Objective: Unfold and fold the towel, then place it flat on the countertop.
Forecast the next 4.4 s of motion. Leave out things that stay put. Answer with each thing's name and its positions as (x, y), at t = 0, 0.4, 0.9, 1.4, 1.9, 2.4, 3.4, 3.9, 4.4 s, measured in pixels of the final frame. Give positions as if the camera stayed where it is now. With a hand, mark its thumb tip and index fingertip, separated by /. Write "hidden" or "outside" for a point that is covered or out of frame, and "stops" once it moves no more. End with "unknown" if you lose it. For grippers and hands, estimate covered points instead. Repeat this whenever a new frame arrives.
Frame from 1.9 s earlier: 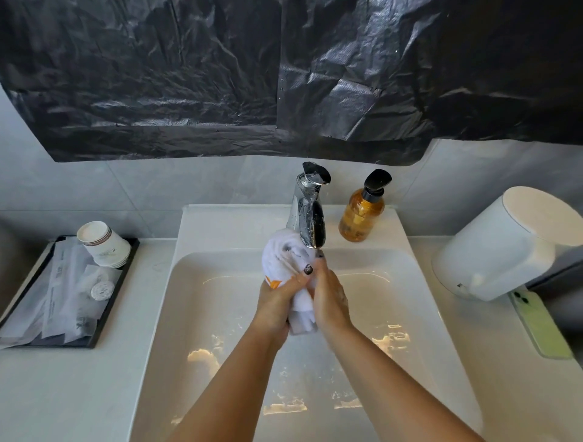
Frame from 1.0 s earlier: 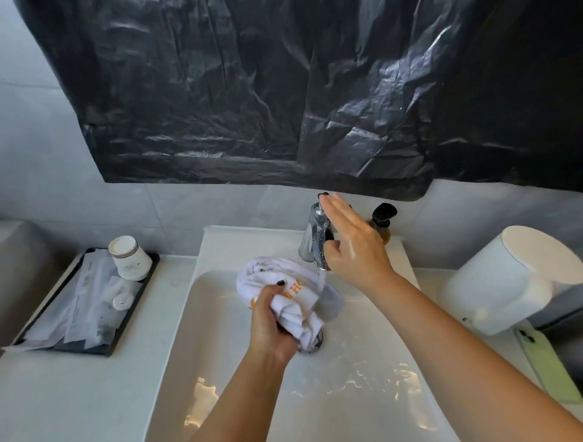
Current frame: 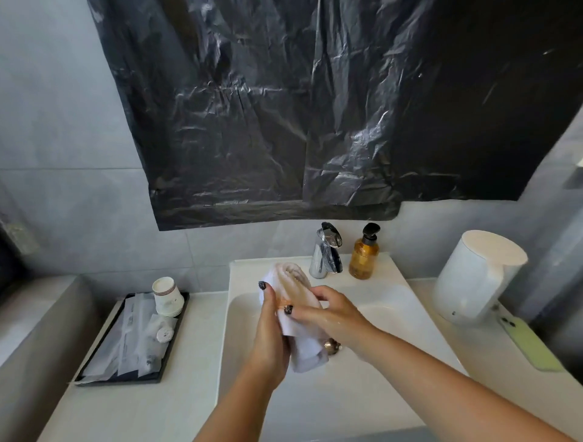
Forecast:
white towel with orange logo: (296, 314) (304, 318) (325, 252) (347, 235) (342, 195) (351, 259) (354, 307) (316, 310) (330, 303)
left hand: (269, 281)/(313, 295) (284, 297)/(298, 301) (302, 317)/(291, 303) (351, 253)/(344, 258) (372, 169)/(359, 165) (367, 214)/(330, 167) (394, 259)/(383, 251) (352, 261)/(351, 253) (362, 266)/(354, 257)
right hand: (290, 312)/(295, 299) (326, 296)/(321, 277) (363, 116)/(345, 102) (433, 35)/(410, 18) (413, 256)/(406, 234) (339, 200)/(329, 190) (381, 225)/(363, 215) (374, 258)/(376, 250) (412, 291)/(458, 263)

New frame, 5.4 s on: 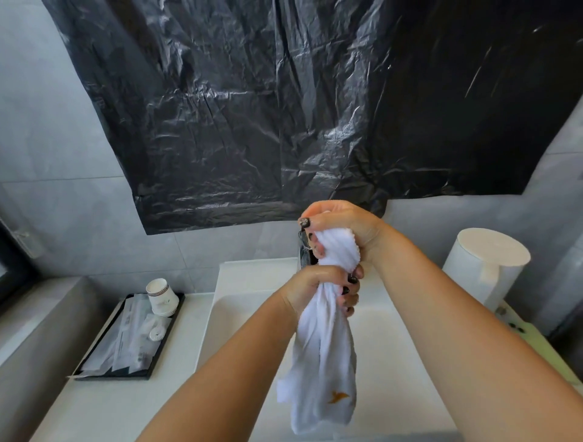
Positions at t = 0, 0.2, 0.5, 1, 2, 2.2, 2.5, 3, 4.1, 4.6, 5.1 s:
white towel with orange logo: (324, 333) (318, 335) (315, 344) (316, 361) (314, 310) (315, 297) (317, 282) (311, 325) (313, 332) (319, 298) (322, 252)
left hand: (357, 288)/(362, 279) (353, 290)/(356, 290) (348, 286)/(348, 287) (340, 287)/(343, 293) (333, 232)/(341, 242) (351, 217)/(348, 219) (356, 273)/(354, 247) (343, 315)/(369, 317) (290, 258)/(320, 241) (292, 261)/(305, 222) (342, 302)/(347, 280)
right hand: (301, 229)/(302, 225) (302, 232)/(304, 229) (301, 237)/(299, 234) (306, 242)/(300, 239) (327, 244)/(317, 248) (299, 282)/(302, 244) (304, 271)/(314, 266) (330, 259)/(323, 264) (294, 292)/(293, 287) (299, 267)/(300, 260) (307, 226)/(309, 215)

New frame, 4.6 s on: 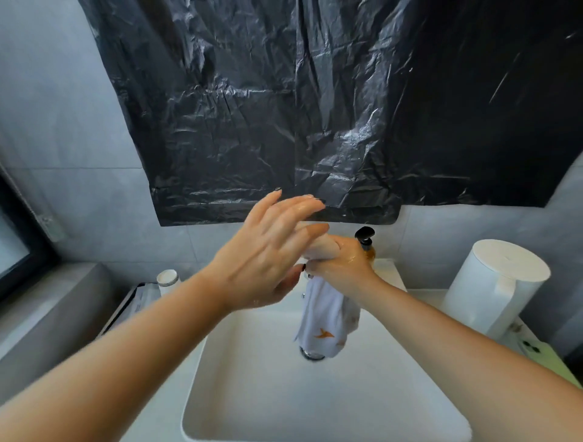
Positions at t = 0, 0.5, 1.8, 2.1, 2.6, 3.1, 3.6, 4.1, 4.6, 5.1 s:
white towel with orange logo: (326, 301) (332, 254) (358, 316) (358, 321) (354, 319) (294, 311) (306, 308) (326, 273) (348, 306) (346, 320)
left hand: (301, 261)/(316, 223) (349, 306)/(355, 284) (324, 314)/(321, 294) (320, 315)/(319, 293) (324, 307)/(321, 282) (317, 286)/(314, 280) (323, 292)/(342, 289) (315, 286)/(313, 267) (305, 298)/(302, 277) (301, 304)/(301, 282)
right hand: (308, 268)/(308, 261) (318, 227)/(320, 216) (337, 313)/(336, 298) (332, 323)/(330, 312) (337, 321)/(337, 320) (343, 278)/(318, 239) (334, 224)/(324, 229) (345, 271)/(338, 265) (332, 312)/(330, 299) (326, 329)/(327, 317)

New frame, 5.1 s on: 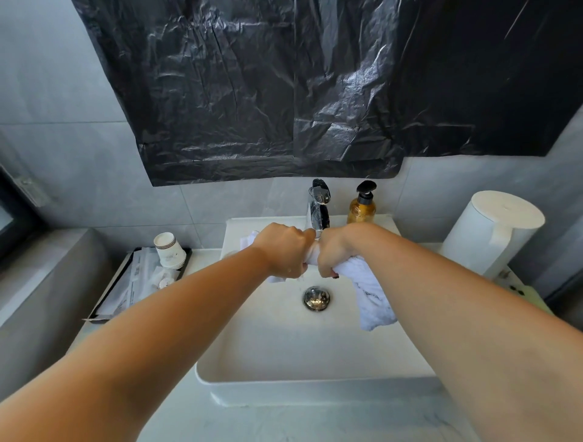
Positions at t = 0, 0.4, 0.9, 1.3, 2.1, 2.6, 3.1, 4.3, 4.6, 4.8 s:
white towel with orange logo: (351, 269) (311, 255) (318, 244) (312, 241) (378, 278) (366, 287) (327, 253) (336, 313) (320, 314) (323, 295)
left hand: (306, 256)/(305, 235) (308, 269)/(298, 247) (335, 235)/(340, 227) (325, 243)/(348, 233) (330, 248)/(326, 221) (321, 262)/(313, 241) (285, 239)/(309, 279) (305, 232)/(309, 235) (284, 227)/(286, 228) (277, 224)/(276, 226)
right hand: (332, 277)/(333, 267) (321, 254)/(318, 242) (341, 225)/(337, 186) (350, 206)/(326, 185) (350, 254)/(347, 248) (337, 278)/(337, 263) (331, 246)/(330, 233) (312, 295)/(299, 304) (332, 320)/(326, 314) (352, 335)/(339, 309)

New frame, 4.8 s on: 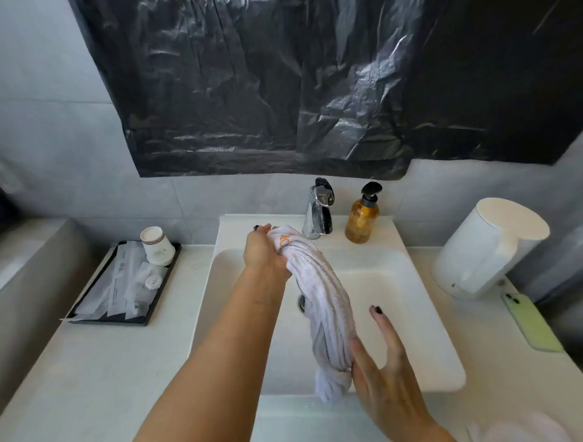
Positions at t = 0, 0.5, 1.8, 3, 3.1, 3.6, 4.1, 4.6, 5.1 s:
white towel with orange logo: (323, 305) (325, 275) (317, 273) (329, 345) (328, 342) (313, 332) (316, 331) (364, 320) (352, 377)
left hand: (276, 226)/(276, 229) (255, 202)/(263, 201) (304, 211)/(311, 205) (334, 261)/(323, 282) (336, 260)/(324, 281) (324, 260)/(314, 280) (278, 279)/(270, 273) (281, 305)/(284, 290) (308, 310)/(304, 297)
right hand: (355, 350)/(344, 325) (339, 305)/(336, 285) (310, 304)/(330, 275) (311, 331)/(329, 332) (322, 338)/(338, 335) (304, 318)/(289, 335) (314, 319)/(318, 316) (380, 283)/(367, 248) (401, 301)/(379, 294)

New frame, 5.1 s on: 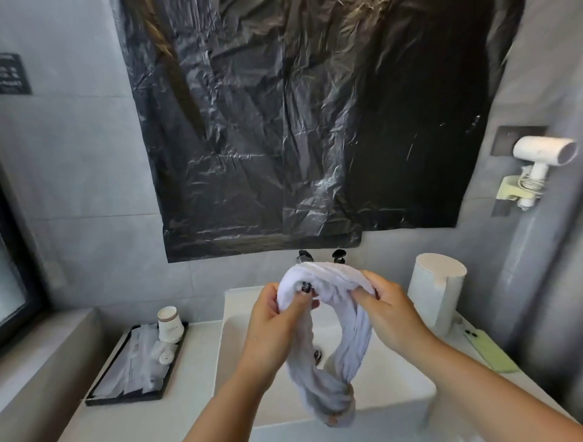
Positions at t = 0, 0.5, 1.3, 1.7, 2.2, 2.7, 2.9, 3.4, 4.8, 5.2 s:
white towel with orange logo: (332, 328) (323, 303) (348, 323) (336, 336) (334, 299) (318, 274) (325, 261) (313, 265) (335, 282) (354, 313)
left hand: (305, 293)/(302, 293) (304, 309)/(307, 283) (340, 262)/(351, 252) (327, 231)/(313, 270) (267, 243)/(247, 221) (233, 191)/(225, 194) (224, 173)/(219, 178) (221, 182)/(220, 183) (335, 188)/(347, 199) (347, 216)/(355, 230)
right hand: (348, 284)/(338, 282) (345, 226)/(345, 230) (350, 221)/(349, 214) (370, 239)/(331, 254) (429, 227)/(387, 233) (411, 186)/(409, 188) (418, 165)/(413, 171) (412, 189)/(411, 189) (341, 185)/(327, 195) (358, 202)/(345, 226)

